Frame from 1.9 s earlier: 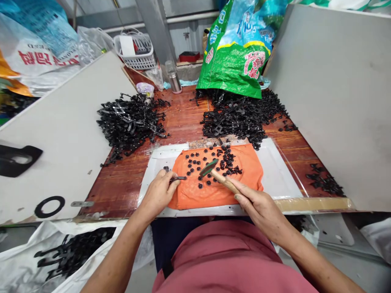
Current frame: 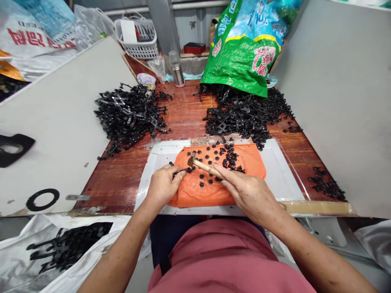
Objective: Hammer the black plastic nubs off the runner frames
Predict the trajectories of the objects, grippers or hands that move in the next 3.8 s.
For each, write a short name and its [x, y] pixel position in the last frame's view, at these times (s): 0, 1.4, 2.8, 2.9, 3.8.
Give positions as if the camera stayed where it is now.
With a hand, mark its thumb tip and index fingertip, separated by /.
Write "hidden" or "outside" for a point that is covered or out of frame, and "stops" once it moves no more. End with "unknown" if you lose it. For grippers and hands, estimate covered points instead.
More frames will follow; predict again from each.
small hammer with wooden handle: [214, 172] [226, 190] [225, 184] [222, 180] [209, 172]
right hand: [225, 183]/[213, 166] [238, 202]/[226, 185] [236, 195]/[224, 178] [235, 192]/[222, 174] [222, 183]/[209, 167]

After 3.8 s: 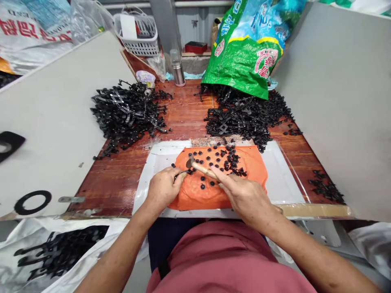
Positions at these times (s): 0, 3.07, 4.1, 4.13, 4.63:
small hammer with wooden handle: [211, 174] [257, 123] [270, 90] [271, 89] [279, 95]
left hand: [184, 174]/[184, 177] [159, 188]/[161, 184] [183, 183]/[189, 187] [183, 183]/[189, 187] [194, 155]/[196, 149]
right hand: [224, 186]/[210, 169] [255, 125]/[253, 127] unknown

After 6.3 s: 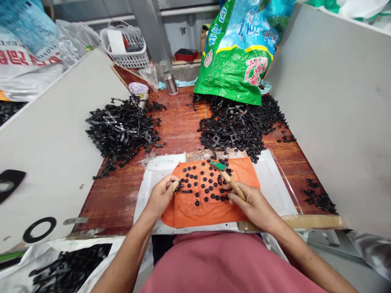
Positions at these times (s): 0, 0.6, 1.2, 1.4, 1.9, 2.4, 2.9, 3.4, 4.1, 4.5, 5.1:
small hammer with wooden handle: [235, 186] [227, 185] [201, 182] [201, 181] [202, 182] [204, 180] [221, 183] [217, 185] [216, 185] [215, 186] [206, 187]
left hand: [180, 182]/[180, 185] [181, 182]/[182, 184] [180, 182]/[180, 182] [180, 182]/[181, 182] [181, 182]/[181, 182] [179, 183]/[182, 175] [179, 187]/[182, 184] stops
right hand: [229, 195]/[223, 189] [226, 194]/[220, 186] [215, 191]/[200, 176] [215, 190]/[201, 174] [215, 191]/[201, 175] [214, 187]/[201, 171] [226, 191]/[215, 174] [225, 193]/[214, 176] [223, 194]/[213, 177] [222, 195]/[211, 178] [217, 198]/[205, 181]

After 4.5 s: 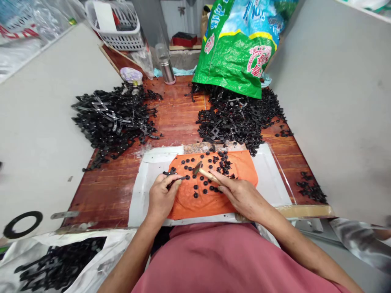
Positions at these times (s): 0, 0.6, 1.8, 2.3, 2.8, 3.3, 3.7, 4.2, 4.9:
small hammer with wooden handle: [214, 178] [206, 179] [191, 175] [192, 174] [230, 181] [229, 186] [223, 196] [222, 203] [219, 199]
black plastic runner frame: [173, 179] [172, 179] [177, 183] [190, 207] [182, 192] stops
left hand: [179, 180]/[181, 177] [178, 181]/[180, 178] [174, 183]/[182, 177] [187, 210]/[196, 209] [183, 197]/[184, 200] [188, 197]/[186, 199] stops
right hand: [222, 187]/[211, 170] [217, 189]/[204, 173] [187, 183]/[185, 181] [186, 190]/[185, 186] [230, 191]/[224, 184] [229, 196]/[223, 193] [230, 206]/[215, 189] [229, 212]/[215, 193] [230, 210]/[218, 190]

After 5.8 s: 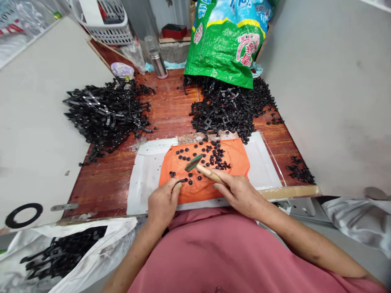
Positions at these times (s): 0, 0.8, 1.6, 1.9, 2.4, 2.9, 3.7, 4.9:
small hammer with wooden handle: [213, 177] [182, 171] [221, 170] [214, 174] [198, 173] [199, 175] [197, 169] [224, 165]
black plastic runner frame: [178, 181] [153, 185] [173, 174] [173, 175] [174, 176] [173, 175] [174, 175] [163, 181]
left hand: [179, 184]/[181, 183] [155, 188]/[158, 192] [174, 176]/[176, 181] [174, 177]/[175, 180] [175, 177]/[175, 179] [175, 177]/[175, 180] [175, 177]/[174, 181] [156, 181]/[166, 189]
right hand: [215, 185]/[205, 173] [184, 170]/[183, 167] [224, 177]/[215, 166] [220, 181]/[211, 172] [209, 181]/[198, 168] [209, 183]/[199, 170] [208, 179]/[196, 162] [225, 170]/[217, 157]

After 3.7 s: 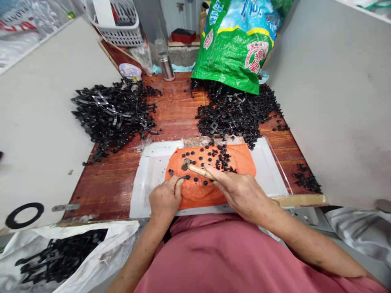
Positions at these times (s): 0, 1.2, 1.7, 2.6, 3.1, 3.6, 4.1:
small hammer with wooden handle: [205, 173] [232, 170] [252, 151] [214, 117] [217, 115] [221, 111] [221, 143]
black plastic runner frame: [178, 178] [170, 184] hidden hidden hidden hidden hidden
black plastic runner frame: hidden hidden hidden hidden hidden [209, 128] [197, 166]
left hand: [179, 180]/[178, 184] [164, 185]/[172, 192] unknown
right hand: [216, 184]/[204, 167] [232, 175]/[224, 162] [246, 155]/[244, 159] [214, 121]/[214, 119] unknown

